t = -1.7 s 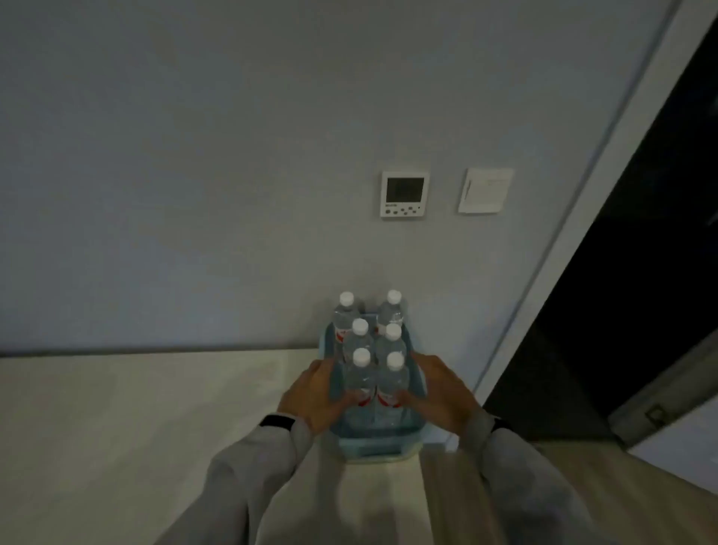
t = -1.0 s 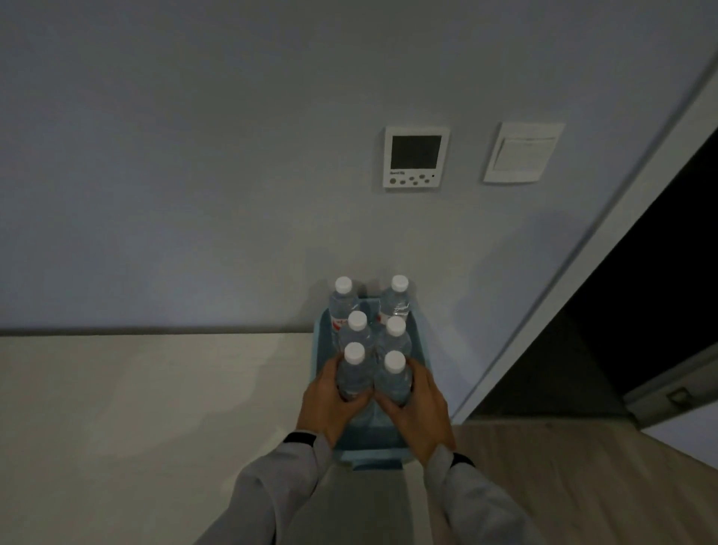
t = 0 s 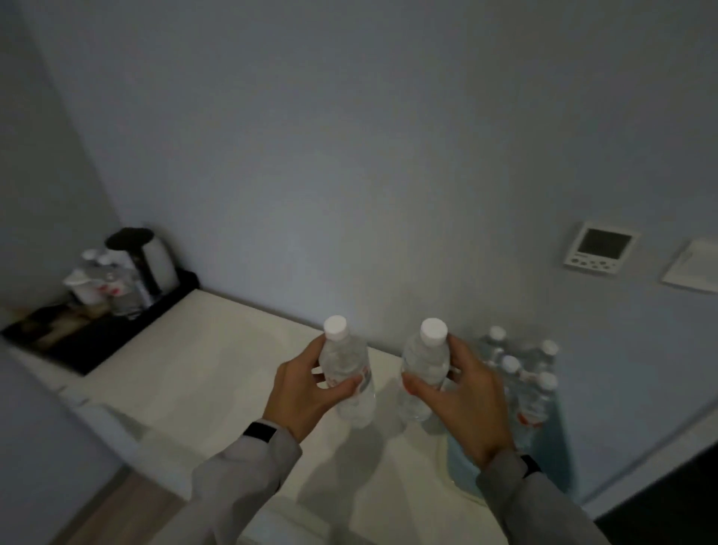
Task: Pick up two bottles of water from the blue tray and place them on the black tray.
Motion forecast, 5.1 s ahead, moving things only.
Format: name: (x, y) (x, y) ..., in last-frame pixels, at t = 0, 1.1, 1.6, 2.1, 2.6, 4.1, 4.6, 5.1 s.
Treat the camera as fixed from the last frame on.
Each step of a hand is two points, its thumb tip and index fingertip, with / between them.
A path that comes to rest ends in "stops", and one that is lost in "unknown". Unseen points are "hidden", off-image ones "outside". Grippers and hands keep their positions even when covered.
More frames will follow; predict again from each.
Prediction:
clear water bottle with white cap and red label: (347, 370) outside outside (19, 266) (56, 279) (62, 287) stops
clear water bottle with white cap and red label: (424, 370) (3, 274) outside (40, 269) (74, 288) stops
left hand: (360, 381)/(344, 338) outside outside (22, 271)/(31, 248) (59, 286)/(67, 265) (66, 285)/(81, 269) (75, 281)/(86, 270) (74, 281)/(83, 270)
right hand: (406, 381)/(430, 334) outside/(7, 243) outside/(17, 238) (29, 267)/(63, 251) (63, 284)/(93, 275) (62, 287)/(90, 280) (65, 287)/(88, 279) (70, 285)/(90, 278)

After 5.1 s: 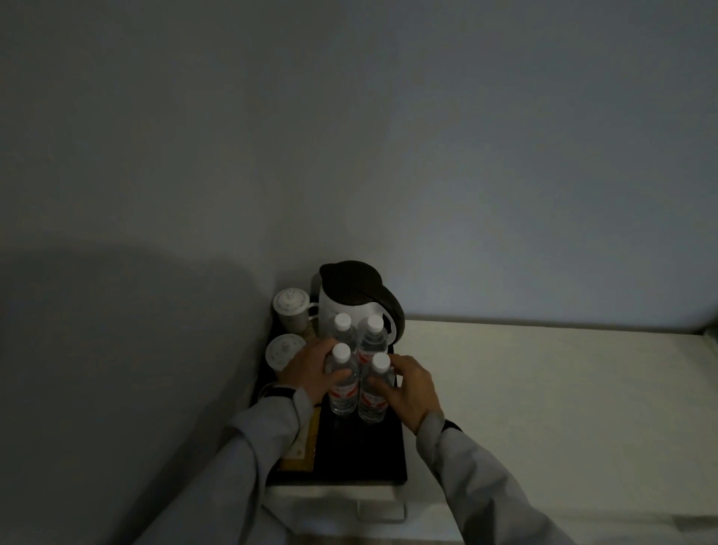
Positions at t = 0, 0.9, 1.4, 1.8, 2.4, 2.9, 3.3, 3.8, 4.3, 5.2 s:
clear water bottle with white cap and red label: (376, 389) (375, 381) (373, 382) (374, 381) (374, 382) (374, 381) (374, 382) (373, 381) (374, 382) (433, 429)
left hand: (350, 370)/(342, 349) (349, 370)/(345, 350) (347, 370)/(341, 344) (349, 368)/(343, 344) (347, 370)/(341, 346) (348, 369)/(340, 345) (347, 368)/(338, 343) (347, 368)/(339, 346) (348, 366)/(340, 347) (565, 328)/(553, 258)
right hand: (370, 380)/(376, 359) (369, 372)/(374, 353) (367, 369)/(373, 350) (369, 371)/(374, 352) (370, 369)/(372, 353) (367, 366)/(370, 351) (368, 371)/(373, 350) (367, 371)/(371, 350) (369, 371)/(374, 351) (643, 345)/(675, 287)

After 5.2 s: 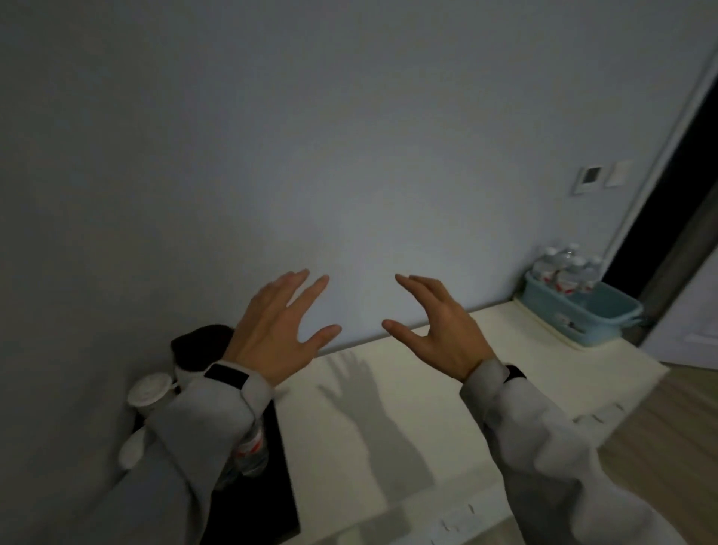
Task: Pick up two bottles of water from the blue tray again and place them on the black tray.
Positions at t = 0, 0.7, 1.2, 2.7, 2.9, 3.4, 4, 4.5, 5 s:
clear water bottle with white cap and red label: hidden (575, 278) (575, 278) (569, 278) (569, 275) (587, 249) (570, 318) (446, 444) (234, 472)
clear water bottle with white cap and red label: hidden (592, 281) (592, 281) (591, 271) (592, 270) (630, 229) (611, 275) (488, 355) (327, 377)
left hand: (335, 326)/(322, 276) (622, 257)/(598, 217) (638, 221)/(621, 196) (588, 274)/(566, 266) (589, 272)/(566, 265) (605, 246)/(586, 234) (603, 306)/(567, 295) (493, 422)/(440, 417) (266, 451)/(201, 444)
right hand: (387, 321)/(401, 275) (686, 263)/(697, 223) (686, 227)/(692, 200) (586, 276)/(584, 263) (588, 275)/(586, 262) (621, 238)/(619, 219) (609, 287)/(589, 258) (497, 374)/(464, 329) (321, 396)/(303, 344)

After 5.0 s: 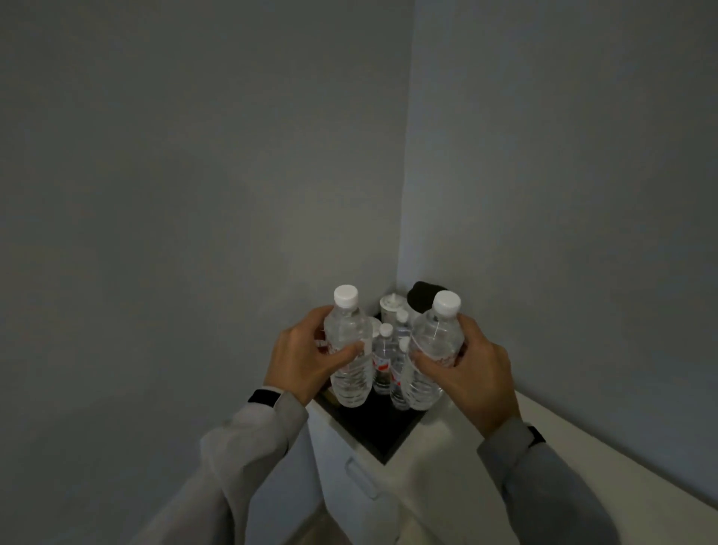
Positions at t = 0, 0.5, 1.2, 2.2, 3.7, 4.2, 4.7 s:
clear water bottle with white cap and red label: (349, 346) (339, 331) (356, 349) (359, 367) stops
clear water bottle with white cap and red label: (432, 351) (403, 356) (390, 384) (387, 389) stops
left hand: (360, 346)/(342, 310) (343, 334)/(343, 303) (361, 353)/(363, 323) (362, 365)/(369, 346) (369, 359)/(378, 346) stops
right hand: (413, 354)/(437, 316) (376, 344)/(410, 328) (370, 367)/(401, 359) (365, 373)/(398, 370) (375, 367)/(394, 364) stops

